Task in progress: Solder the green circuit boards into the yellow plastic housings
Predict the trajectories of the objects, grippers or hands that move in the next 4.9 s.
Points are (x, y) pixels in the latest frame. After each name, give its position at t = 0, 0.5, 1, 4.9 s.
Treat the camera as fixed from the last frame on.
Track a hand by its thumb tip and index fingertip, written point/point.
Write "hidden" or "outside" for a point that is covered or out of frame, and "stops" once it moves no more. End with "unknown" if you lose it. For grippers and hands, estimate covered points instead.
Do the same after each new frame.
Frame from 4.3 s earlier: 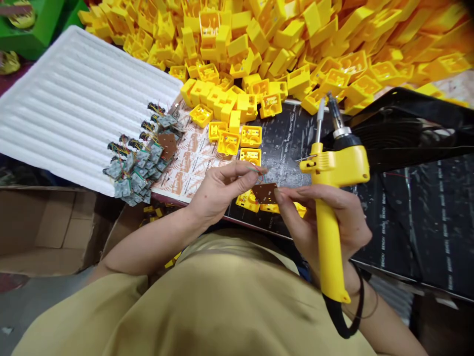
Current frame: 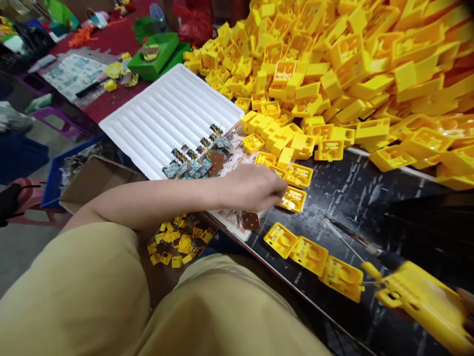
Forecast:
left hand: (276, 193)/(274, 197) (227, 97)/(219, 104) (301, 194)/(297, 199) (302, 235)/(296, 234)

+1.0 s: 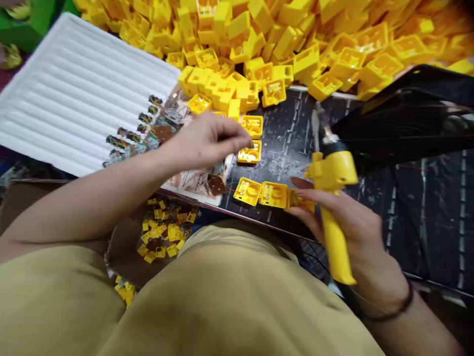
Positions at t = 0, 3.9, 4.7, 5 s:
yellow soldering gun: (331, 176) hidden hidden (386, 186)
left hand: (248, 144)/(249, 151) (264, 183)/(260, 186) (263, 183)/(257, 186) (264, 183)/(258, 183)

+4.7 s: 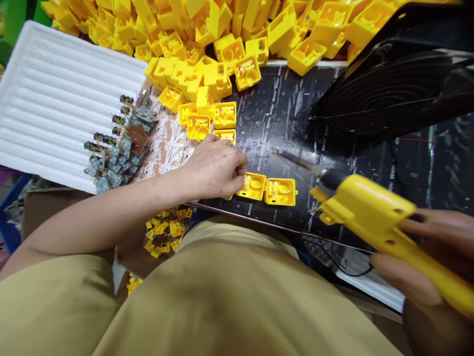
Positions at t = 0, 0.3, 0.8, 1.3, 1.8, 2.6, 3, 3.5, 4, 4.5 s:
yellow soldering gun: hidden (355, 167) (313, 162) (294, 160) (284, 157) (263, 158) (269, 158) (285, 153) (281, 137) (235, 150)
yellow plastic housing: (252, 186) (252, 186) (235, 202) hidden hidden hidden hidden hidden hidden hidden
yellow plastic housing: (281, 192) (281, 192) (280, 190) (261, 188) (251, 185) (253, 192) (260, 192) (263, 187) (250, 188) (250, 188)
yellow plastic housing: (225, 136) (225, 136) (225, 136) (231, 155) (226, 171) (236, 182) (241, 185) (239, 180) (239, 180) (235, 184)
yellow plastic housing: (198, 127) (198, 127) (198, 127) (198, 127) (201, 145) (207, 174) (217, 180) stops
green and brown circuit board: hidden hidden hidden hidden hidden hidden hidden hidden (128, 99) (202, 175)
left hand: (237, 175)/(233, 179) (238, 175)/(234, 175) (219, 217)/(229, 205) (224, 170)/(242, 158) (216, 165)/(230, 157) (207, 190)/(208, 142) (219, 191)/(234, 157) (144, 108)/(143, 109) (115, 82)/(133, 96) (176, 174)/(181, 169)

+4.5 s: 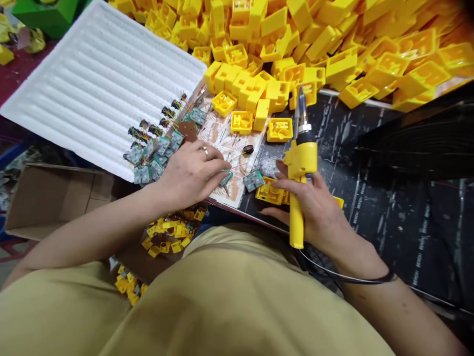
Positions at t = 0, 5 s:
yellow plastic housing: (285, 196) (301, 198)
green and brown circuit board: (225, 179) (240, 190)
left hand: (229, 175)/(227, 170) (245, 173)/(253, 166)

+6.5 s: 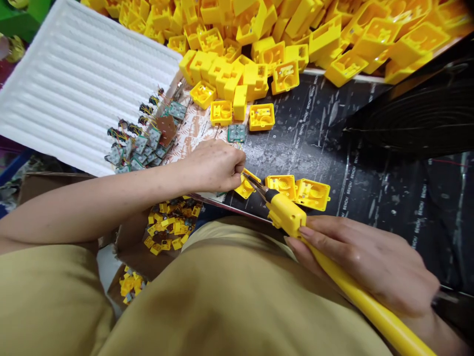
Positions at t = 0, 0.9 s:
yellow soldering gun: (287, 216) (378, 162)
left hand: (234, 175)/(232, 176) (235, 135)/(242, 139)
right hand: (294, 237)/(300, 239) (318, 207)/(320, 192)

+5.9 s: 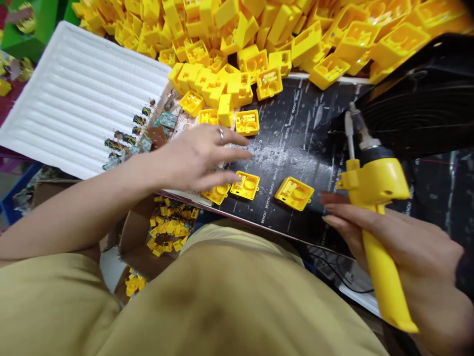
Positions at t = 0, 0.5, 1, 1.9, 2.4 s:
yellow soldering gun: (373, 185) (323, 174) (318, 171) (294, 165) (315, 162)
yellow plastic housing: (294, 193) (281, 192) (281, 193) (279, 196) (284, 196)
yellow plastic housing: (216, 192) (144, 254) hidden hidden hidden
yellow plastic housing: (247, 123) (247, 123) (259, 186) (263, 184) (262, 190)
yellow plastic housing: hidden hidden hidden (225, 173) (237, 184)
right hand: (320, 215)/(318, 201) (280, 206)/(287, 193) (283, 208)/(288, 189) (263, 201)/(265, 180) (269, 200)/(276, 177)

